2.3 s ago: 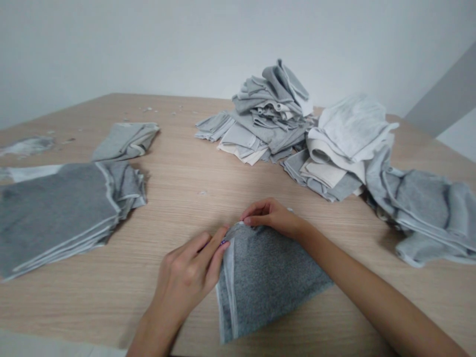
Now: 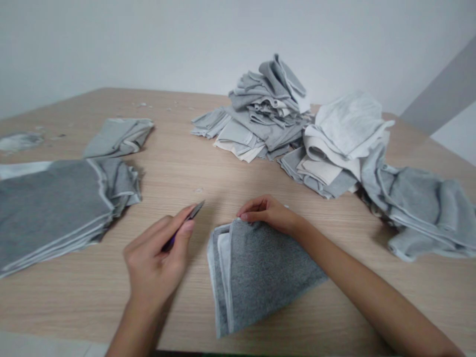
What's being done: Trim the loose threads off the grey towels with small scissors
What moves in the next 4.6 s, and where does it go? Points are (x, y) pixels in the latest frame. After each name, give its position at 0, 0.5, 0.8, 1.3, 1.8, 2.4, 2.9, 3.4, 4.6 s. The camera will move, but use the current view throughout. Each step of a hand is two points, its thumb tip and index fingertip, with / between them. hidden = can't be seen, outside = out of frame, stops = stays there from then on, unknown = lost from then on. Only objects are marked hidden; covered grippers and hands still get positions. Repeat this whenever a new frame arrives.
small purple thread scissors: (184, 223) (191, 215) (205, 245) (212, 244) (211, 245) (198, 239) (218, 212) (203, 203) (226, 211)
left hand: (194, 224)/(197, 208) (204, 216)/(203, 203) (218, 244)/(220, 232) (223, 242)/(226, 231) (224, 240)/(226, 230) (214, 233)/(214, 224) (241, 220)/(234, 230) (222, 207)/(219, 211) (243, 222)/(240, 225)

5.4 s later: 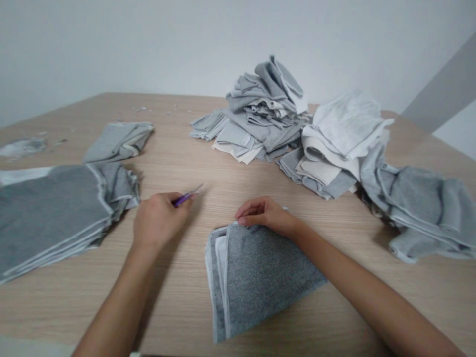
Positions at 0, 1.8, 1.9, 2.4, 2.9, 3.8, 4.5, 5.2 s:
small purple thread scissors: (187, 196) (212, 230) (212, 231) (214, 234) (202, 251) (226, 239) stops
left hand: (196, 201)/(191, 204) (229, 233)/(226, 243) (229, 234)/(227, 244) (232, 236)/(226, 251) (215, 252)/(216, 235) (223, 251)/(227, 231) (222, 248)/(228, 228) (219, 244)/(226, 232)
right hand: (239, 227)/(237, 219) (231, 235)/(234, 235) (232, 234)/(235, 236) (236, 232)/(238, 234) (241, 226)/(243, 230) (245, 223)/(248, 229) stops

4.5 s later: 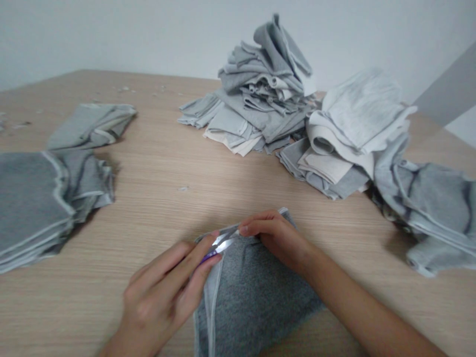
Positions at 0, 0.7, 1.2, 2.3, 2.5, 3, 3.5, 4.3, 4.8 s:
small purple thread scissors: (218, 248) (216, 249) (215, 251) (217, 246) (213, 245) (168, 242) (175, 205) (202, 262) (186, 276)
left hand: (209, 262)/(215, 240) (204, 257)/(213, 243) (203, 259)/(214, 244) (206, 259)/(217, 240) (208, 258)/(219, 238) (177, 240)/(184, 225) (181, 208)/(177, 201) (219, 261)/(221, 241) (202, 274)/(204, 250)

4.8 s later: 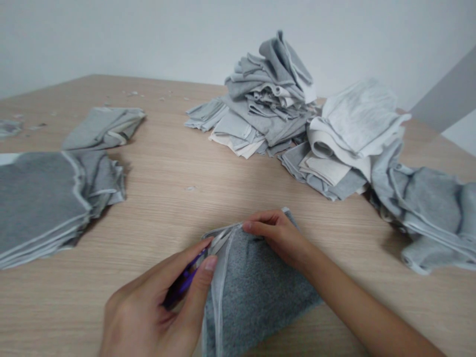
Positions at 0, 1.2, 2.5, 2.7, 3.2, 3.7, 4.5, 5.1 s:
small purple thread scissors: (198, 264) (202, 247) (223, 247) (223, 245) (225, 243) stops
left hand: (212, 263)/(213, 243) (222, 242)/(221, 229) (220, 259)/(228, 234) (219, 258)/(228, 234) (219, 255)/(229, 235) (221, 254)/(231, 233) (217, 250)/(229, 232) (214, 251)/(227, 234)

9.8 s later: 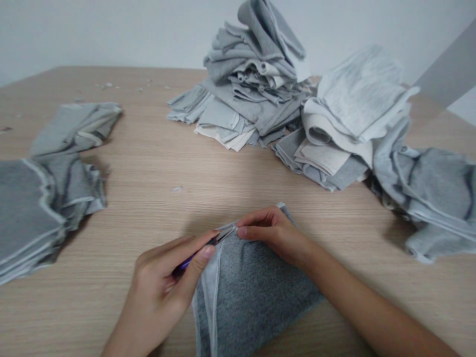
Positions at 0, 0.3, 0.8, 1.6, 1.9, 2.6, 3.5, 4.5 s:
small purple thread scissors: (206, 247) (205, 246) (206, 251) (205, 247) (202, 237) (203, 233) hidden (194, 242)
folded grey towel with white edging: (251, 291) (252, 291) (254, 292) (252, 294) (251, 295) (247, 306) (249, 302) (244, 311)
left hand: (213, 251)/(222, 239) (217, 247)/(224, 236) (219, 249)/(222, 234) (218, 244)/(223, 232) (209, 239)/(215, 228) (229, 237)/(231, 227) unknown
right hand: (234, 236)/(235, 229) (235, 235)/(235, 229) (236, 230)/(237, 229) (232, 234)/(235, 231) (230, 230)/(233, 229) (226, 241)/(229, 235) (228, 237)/(231, 231) (222, 259)/(218, 240)

